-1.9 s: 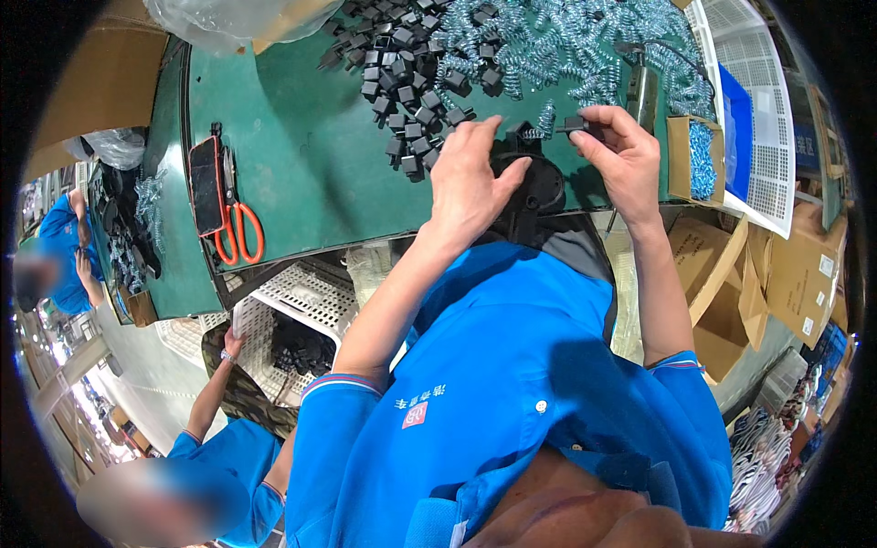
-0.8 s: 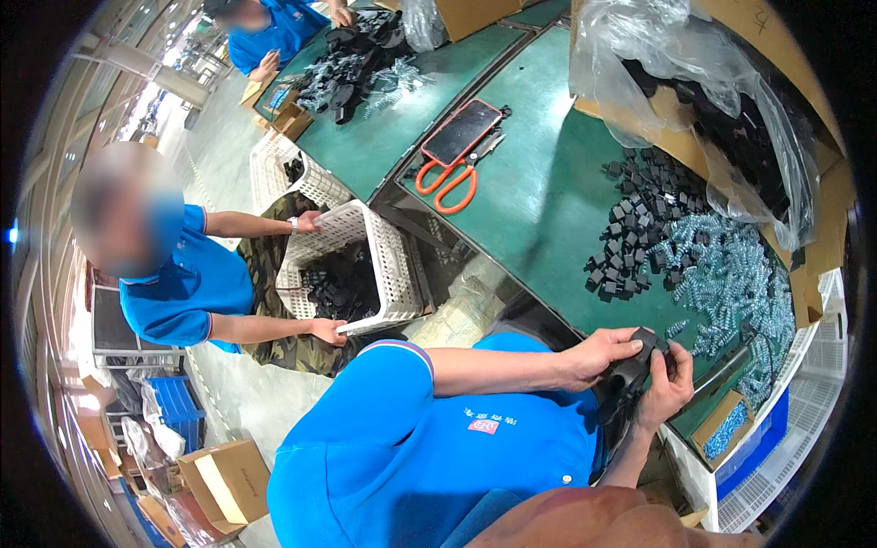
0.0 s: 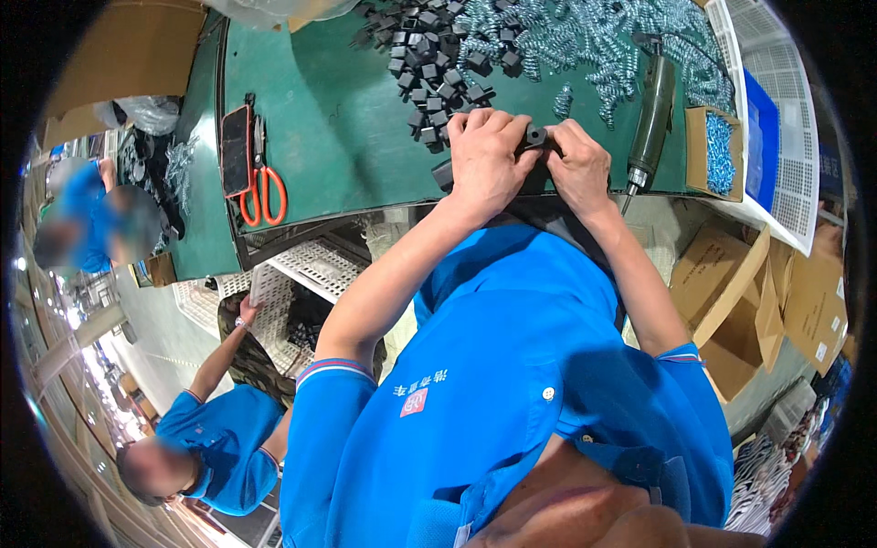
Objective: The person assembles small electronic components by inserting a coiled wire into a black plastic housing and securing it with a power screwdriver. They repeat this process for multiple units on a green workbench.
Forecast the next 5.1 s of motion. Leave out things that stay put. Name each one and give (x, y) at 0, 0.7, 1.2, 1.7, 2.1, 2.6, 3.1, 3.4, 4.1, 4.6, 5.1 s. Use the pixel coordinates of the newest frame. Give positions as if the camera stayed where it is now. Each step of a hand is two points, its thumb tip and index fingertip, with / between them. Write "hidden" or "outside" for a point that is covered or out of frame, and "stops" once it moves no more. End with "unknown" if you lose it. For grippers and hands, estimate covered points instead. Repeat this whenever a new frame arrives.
dark green power screwdriver: (652, 116) (647, 113) (714, 102) (663, 74) (653, 72) (649, 75) (724, 92) (670, 126) stops
round black plastic housing: (504, 158) (492, 156) (495, 155) (495, 155) (497, 158) (497, 162) (497, 158) (374, 195) hidden hidden hidden
round black plastic housing: hidden hidden hidden hidden hidden hidden hidden hidden hidden outside (537, 128)
small square black cap: (536, 137) (534, 139) (545, 138) (544, 141) (550, 141) (549, 144) (540, 138) (403, 177) hidden hidden hidden
small blue screw: (622, 214) (614, 221) (601, 190) (540, 141) (540, 137) (539, 137) (541, 136) (406, 174) hidden hidden hidden
left hand: (535, 154)/(528, 121) (529, 155)/(528, 123) (536, 152)/(529, 134) (538, 155)/(531, 134) (540, 154)/(534, 136) (541, 158)/(534, 139) (530, 154)/(527, 127) (405, 191)/(391, 160) outside outside (542, 156)/(513, 118)
right hand: (555, 149)/(546, 134) (625, 114)/(676, 94) (702, 85)/(701, 70) (628, 65)/(623, 48) (612, 73)/(625, 36) (574, 97)/(588, 52) (687, 88)/(685, 69) (691, 132)/(690, 129) (714, 158)/(720, 167) (719, 160)/(725, 161) (633, 248)/(632, 240)

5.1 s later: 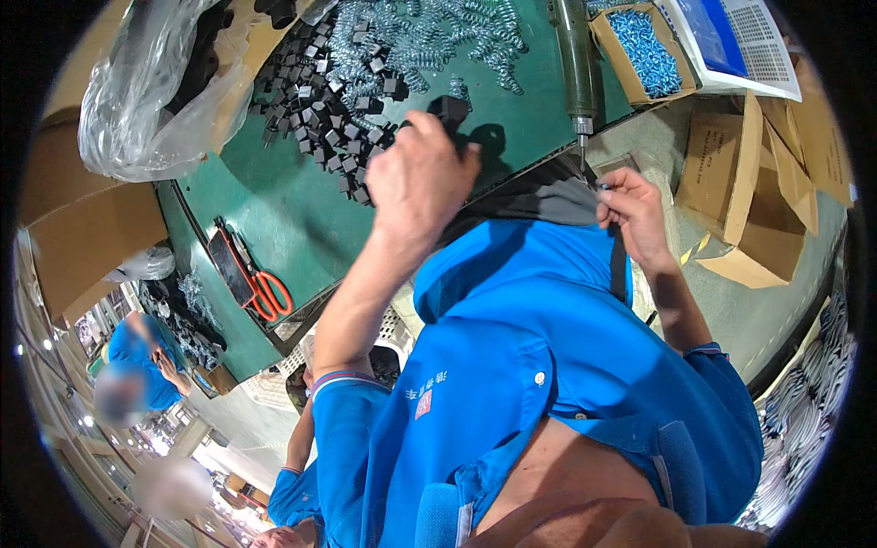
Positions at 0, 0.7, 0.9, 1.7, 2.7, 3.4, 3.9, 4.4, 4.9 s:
round black plastic housing: (441, 137) (457, 172) (457, 172) (457, 172) (457, 172) (457, 172) (474, 159) (477, 162) (480, 202)
small square black cap: hidden hidden hidden hidden hidden (471, 158) (531, 125) (501, 119) (482, 149)
coiled metal spring: hidden hidden hidden (475, 115) (489, 130) (496, 129) (500, 128) hidden hidden
small blue screw: (602, 186) (582, 169) (584, 167) (580, 165) hidden hidden hidden hidden hidden
left hand: (466, 155)/(419, 137) (508, 4)/(503, 4) outside (485, 127)/(476, 106) (371, 111)/(369, 103) (463, 172)/(471, 143) (474, 157)/(447, 114) (466, 149)/(449, 115) (449, 165)/(470, 146)
right hand: (605, 193)/(601, 185) (573, 172)/(577, 179) (572, 170)/(578, 177) (579, 164)/(586, 148) (545, 122)/(543, 96) (490, 180)/(457, 143) (532, 138)/(537, 120) (495, 127)/(506, 108) (485, 165)/(489, 144)

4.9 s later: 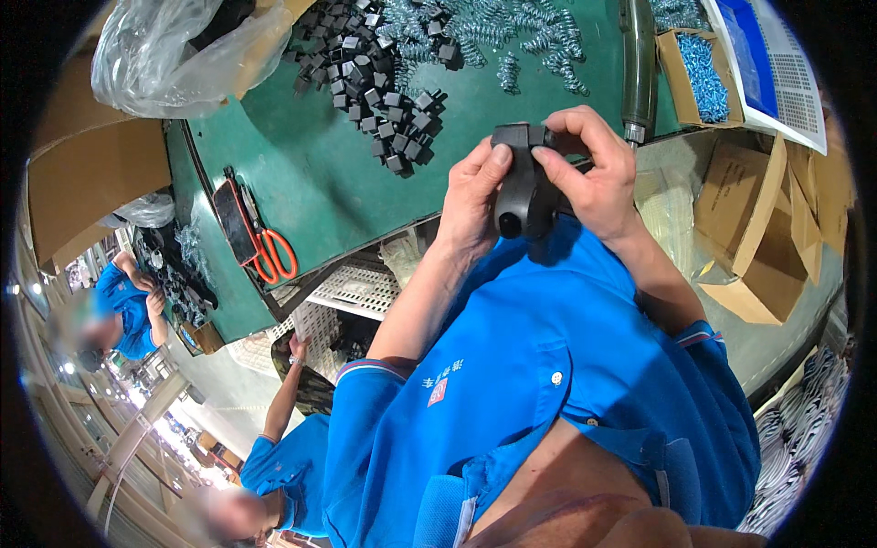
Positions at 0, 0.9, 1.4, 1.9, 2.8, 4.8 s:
dark green power screwdriver: (639, 66) (639, 66) (639, 66) (637, 63) (688, 96) (623, 26)
round black plastic housing: (523, 189) (515, 171) (514, 168) (495, 160) (482, 163) (490, 168)
small blue screw: hidden (627, 175) (627, 175) (625, 176) (595, 161) (541, 149)
left hand: (501, 145)/(522, 130) (547, 152)/(529, 118) (544, 158)/(535, 120) (544, 152)/(540, 121) (530, 165)/(521, 139) (532, 166)/(526, 144)
right hand: (540, 152)/(550, 131) (561, 140)/(545, 125) (564, 140)/(545, 114) (617, 85)/(659, 54) (719, 102)/(678, 24) (571, 97)/(545, 14)

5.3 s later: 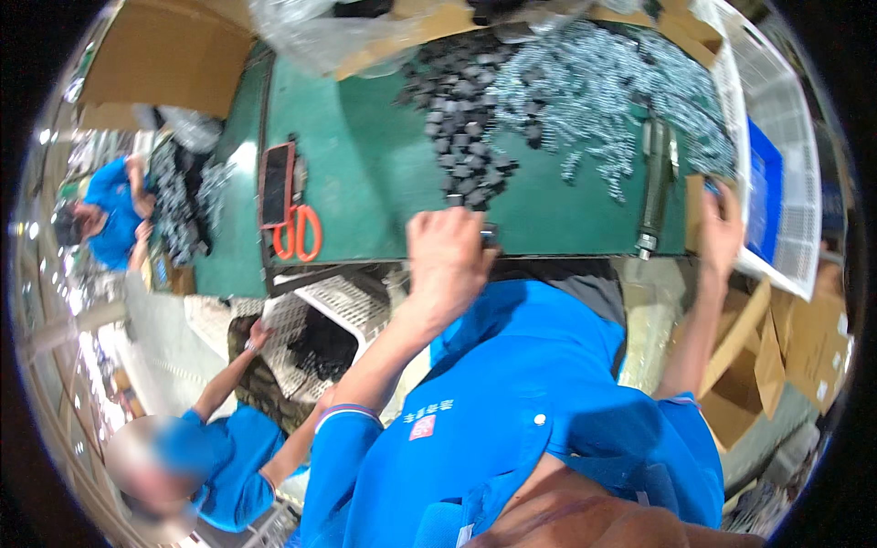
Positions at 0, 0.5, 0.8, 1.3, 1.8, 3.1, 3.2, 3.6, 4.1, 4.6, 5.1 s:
round black plastic housing: hidden outside outside (544, 159) (558, 223) stops
small square black cap: hidden hidden hidden hidden hidden hidden hidden hidden hidden (552, 239) (543, 255)
small blue screw: hidden hidden hidden (654, 291) (653, 291) (644, 276) (644, 272) hidden hidden hidden hidden
left hand: (478, 253)/(472, 222) (350, 216)/(332, 193) (494, 15)/(462, 3) (533, 181)/(548, 189) (527, 217)/(500, 219) (574, 182)/(579, 169) (572, 187)/(576, 170) (491, 127)/(479, 112) (497, 144)/(481, 134) (555, 257)/(559, 229) (542, 271)/(546, 253)
right hand: (701, 194)/(711, 184) (717, 210)/(721, 212) (720, 210)/(724, 217) (659, 298)/(656, 291) (651, 295)/(654, 288) (638, 276)/(649, 262) (638, 275)/(649, 262) (644, 271)/(656, 257) (670, 257)/(680, 243) (563, 242)/(560, 216) (554, 247)/(549, 234)

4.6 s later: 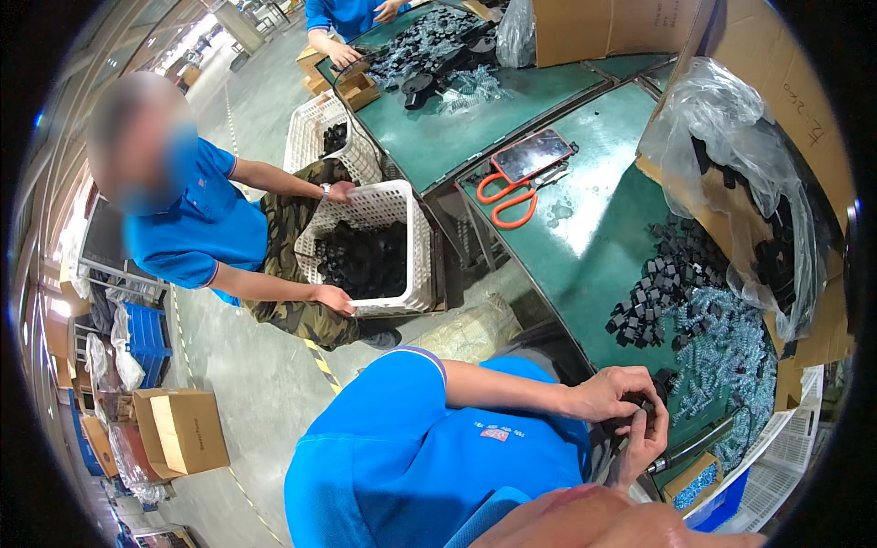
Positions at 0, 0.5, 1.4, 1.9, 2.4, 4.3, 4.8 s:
round black plastic housing: (639, 404) (639, 404) (640, 408) (640, 410) (637, 393) (638, 409) (640, 386)
small square black cap: (640, 403) (625, 405) (647, 403) (663, 404) (676, 404) (667, 397) (665, 371)
left hand: (635, 414)/(655, 402) (617, 413)/(634, 407) (640, 416)/(651, 398) (637, 408)/(649, 371) (630, 388)/(647, 357) (646, 386)/(643, 388) (651, 366)/(659, 370)
right hand: (641, 411)/(652, 396) (634, 408)/(637, 398) (650, 414)/(657, 398) (690, 410)/(691, 402) (670, 409)/(677, 403) (666, 392)/(672, 387) (666, 377)/(673, 372)

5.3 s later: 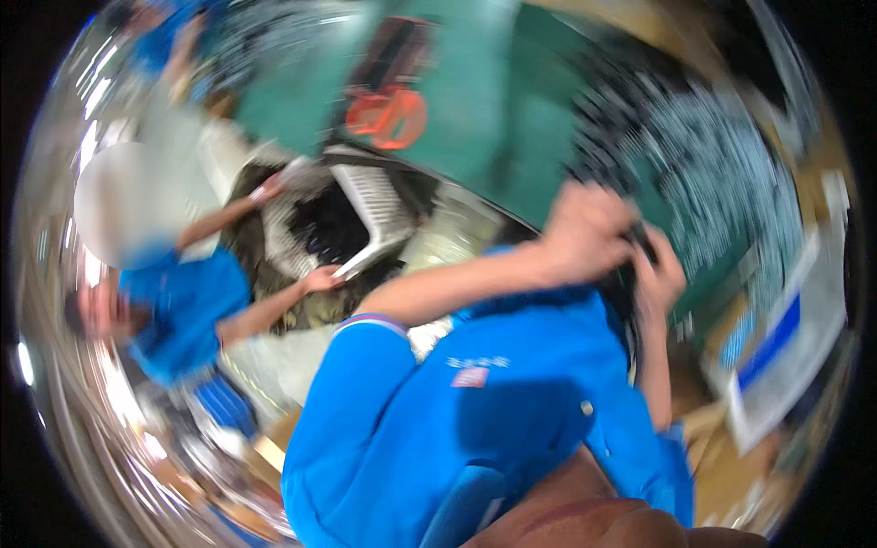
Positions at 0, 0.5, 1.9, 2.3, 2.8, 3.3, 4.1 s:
dark green power screwdriver: (731, 295) (731, 295) (731, 295) (742, 309) (761, 294) (755, 292) (751, 296)
round black plastic housing: (623, 258) (608, 252) (600, 238) stops
small square black cap: (639, 234) (633, 246) (638, 250) (642, 249) (644, 253) stops
small blue screw: hidden (660, 346) (660, 346) (656, 356) (671, 266) (668, 259) (666, 259)
left hand: (628, 251)/(630, 219) (630, 261)/(637, 232) stops
right hand: (637, 246)/(641, 229) (640, 261)/(643, 247) (709, 288)/(741, 295) (724, 307)/(731, 292) (744, 270)/(749, 256) (736, 271)/(774, 251) (721, 269)/(770, 264)

